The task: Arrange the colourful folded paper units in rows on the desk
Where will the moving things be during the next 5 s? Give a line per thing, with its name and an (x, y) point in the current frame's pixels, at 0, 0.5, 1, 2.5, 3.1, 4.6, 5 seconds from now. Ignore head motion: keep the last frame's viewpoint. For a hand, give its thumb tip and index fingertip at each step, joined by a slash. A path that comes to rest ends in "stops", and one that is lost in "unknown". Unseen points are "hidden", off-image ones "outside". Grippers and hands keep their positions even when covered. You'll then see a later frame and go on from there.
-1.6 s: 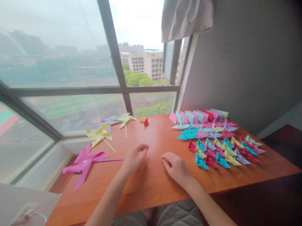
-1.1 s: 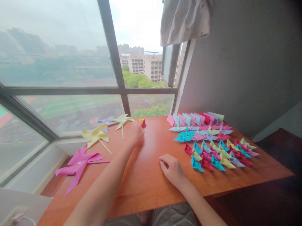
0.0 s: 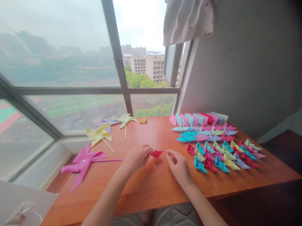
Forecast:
red paper boat: (157, 154) (157, 161) (157, 158) (262, 162) (261, 158) (261, 162) (261, 162)
left hand: (149, 153)/(153, 155) (150, 159)/(154, 162) (145, 153)/(148, 151) (146, 156)/(148, 154) stops
right hand: (168, 156)/(166, 153) (165, 159)/(162, 160) (166, 159)/(163, 159) (271, 167)/(269, 166) (268, 162)/(267, 159) unknown

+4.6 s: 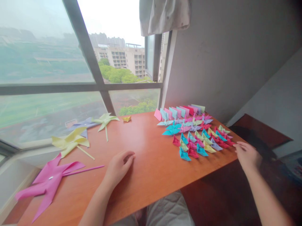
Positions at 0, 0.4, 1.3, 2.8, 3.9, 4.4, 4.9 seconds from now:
yellow paper boat: (127, 119) (127, 119) (127, 119) (143, 162) (241, 141) (238, 140) (234, 143)
left hand: (133, 157)/(135, 156) (134, 156)/(136, 155) (123, 119)/(123, 118) (134, 160)/(140, 160) (133, 161)/(135, 159) stops

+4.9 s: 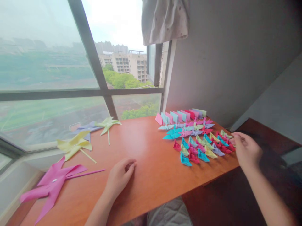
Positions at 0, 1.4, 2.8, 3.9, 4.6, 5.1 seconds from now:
pink paper pinwheel: (54, 181) (54, 181) (39, 177) (139, 126) (147, 121) (149, 121)
left hand: (134, 164)/(136, 163) (109, 195)/(113, 192) (77, 198)/(80, 194) (132, 152)/(134, 155) stops

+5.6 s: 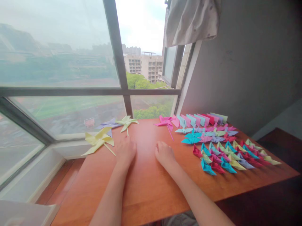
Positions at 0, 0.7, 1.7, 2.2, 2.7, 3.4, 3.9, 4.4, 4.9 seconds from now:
pale green paper pinwheel: (127, 122) (150, 127) (152, 135) (153, 142) (162, 127) (171, 132) stops
left hand: (135, 142)/(133, 138) (149, 148)/(149, 150) (136, 138)/(137, 140) (135, 138)/(136, 140) (136, 139)/(137, 140) (137, 140)/(138, 140) (148, 144)/(149, 143) (165, 145)/(165, 141) (162, 142)/(163, 143)
right hand: (158, 148)/(158, 147) (152, 143)/(154, 143) (163, 159)/(163, 161) (165, 163)/(164, 165) (173, 155)/(172, 157) (177, 154)/(177, 156) (175, 157)/(174, 157) stops

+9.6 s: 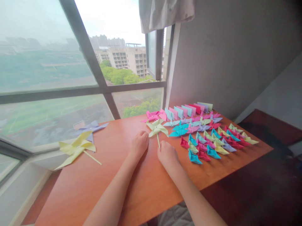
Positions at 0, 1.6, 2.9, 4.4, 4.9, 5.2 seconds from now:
yellow paper pinwheel: (78, 147) hidden (156, 141) (160, 143) stops
right hand: (160, 148)/(161, 147) (165, 151)/(163, 148) (173, 180)/(172, 189) (175, 168)/(178, 174) (172, 166)/(178, 173) (174, 164)/(179, 172)

